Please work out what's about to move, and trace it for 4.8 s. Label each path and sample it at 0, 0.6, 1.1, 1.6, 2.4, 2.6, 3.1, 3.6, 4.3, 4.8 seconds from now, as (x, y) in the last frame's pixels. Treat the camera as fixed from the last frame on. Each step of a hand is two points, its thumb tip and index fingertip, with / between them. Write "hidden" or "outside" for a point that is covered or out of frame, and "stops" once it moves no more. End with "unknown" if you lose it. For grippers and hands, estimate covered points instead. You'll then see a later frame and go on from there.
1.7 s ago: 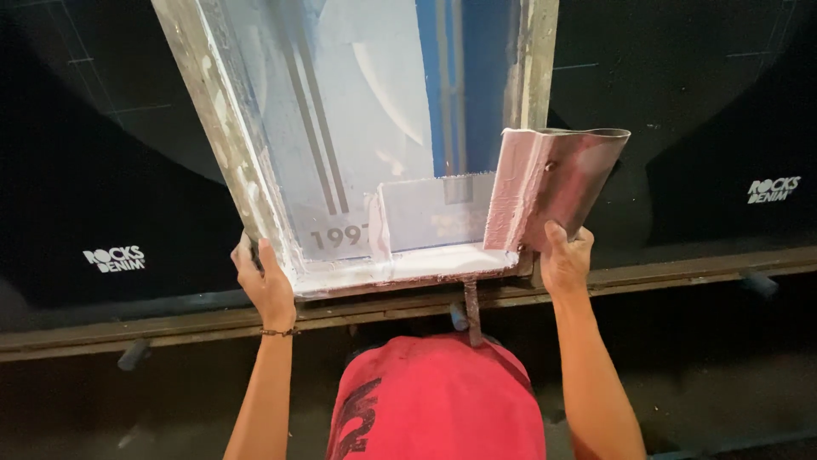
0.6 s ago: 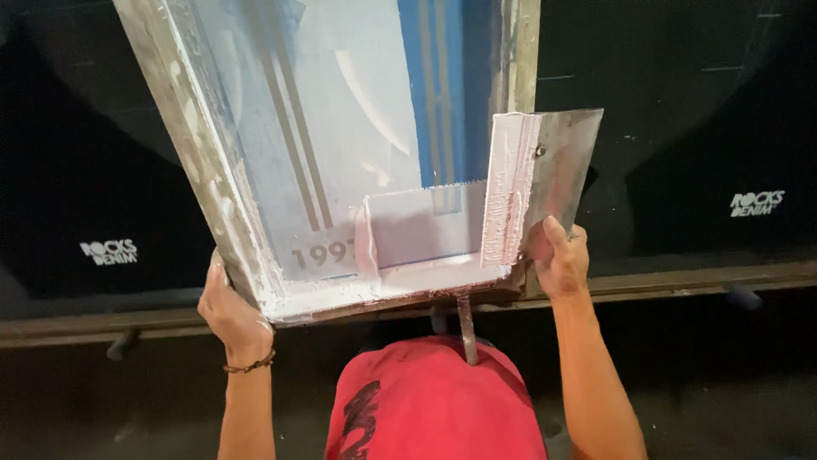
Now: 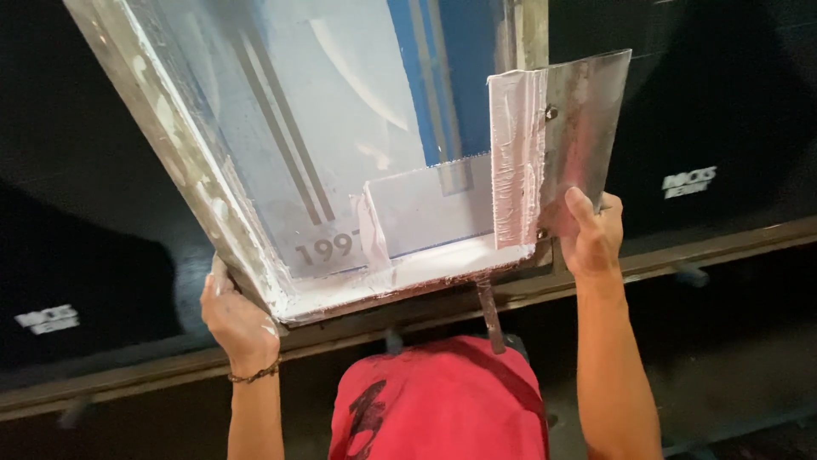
screen printing frame with blue and white stencil: (342, 134) (353, 141) stops
metal-handled squeegee: (554, 151) (569, 140) (550, 157) (545, 160) (562, 185) (565, 197) (557, 193) (467, 203) (448, 255) (488, 207)
left hand: (212, 271)/(229, 231) (216, 252)/(223, 224) (226, 256)/(231, 227) (227, 267)/(231, 229) (234, 270)/(216, 253) (238, 277)/(221, 258) (243, 280)/(226, 259) (255, 288)/(233, 266) (351, 291)/(338, 262) (268, 254)/(235, 229)
right hand: (569, 179)/(568, 206) (567, 177)/(566, 215) (556, 192)/(557, 220) (549, 192)/(553, 226) (559, 217)/(565, 253) (560, 231)/(571, 238) (555, 225)/(575, 219) (478, 239)/(492, 242) (478, 262)/(491, 248) (510, 226)/(529, 230)

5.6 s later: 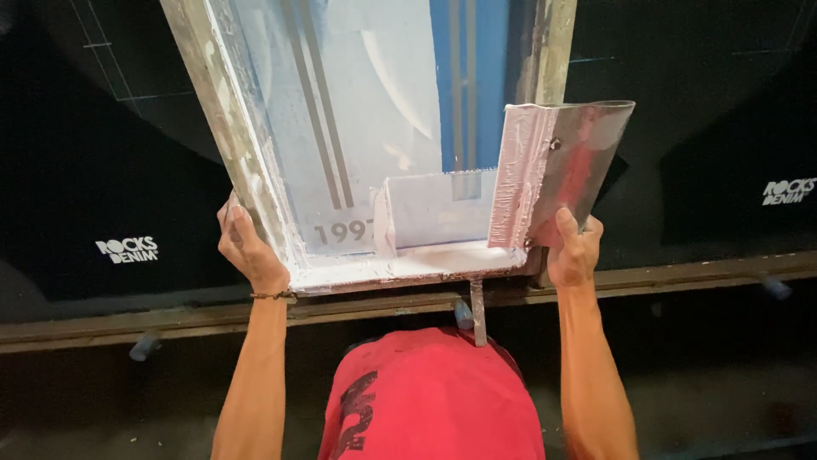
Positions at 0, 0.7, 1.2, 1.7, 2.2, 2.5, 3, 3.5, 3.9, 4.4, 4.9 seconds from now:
metal-handled squeegee: (557, 175) (554, 175) (515, 182) (432, 232) (429, 245) (432, 241) (454, 247) (453, 246) (452, 222) (451, 223) (451, 276)
left hand: (245, 209)/(241, 184) (243, 215)/(238, 185) (263, 205)/(226, 191) (380, 232)/(369, 194) (382, 251)/(370, 243) (385, 252)/(372, 240) (408, 254)/(398, 238) (407, 254)/(394, 242) (399, 230)/(393, 212) (392, 245)/(394, 240) (395, 297)/(396, 285)
right hand: (552, 201)/(551, 234) (557, 202)/(553, 232) (522, 225)/(548, 197) (463, 235)/(487, 234) (468, 244)/(486, 231) (468, 245)/(488, 236) (485, 244)/(510, 234) (490, 247)/(512, 236) (483, 215)/(520, 217) (494, 216)/(501, 220) (490, 269)/(492, 272)

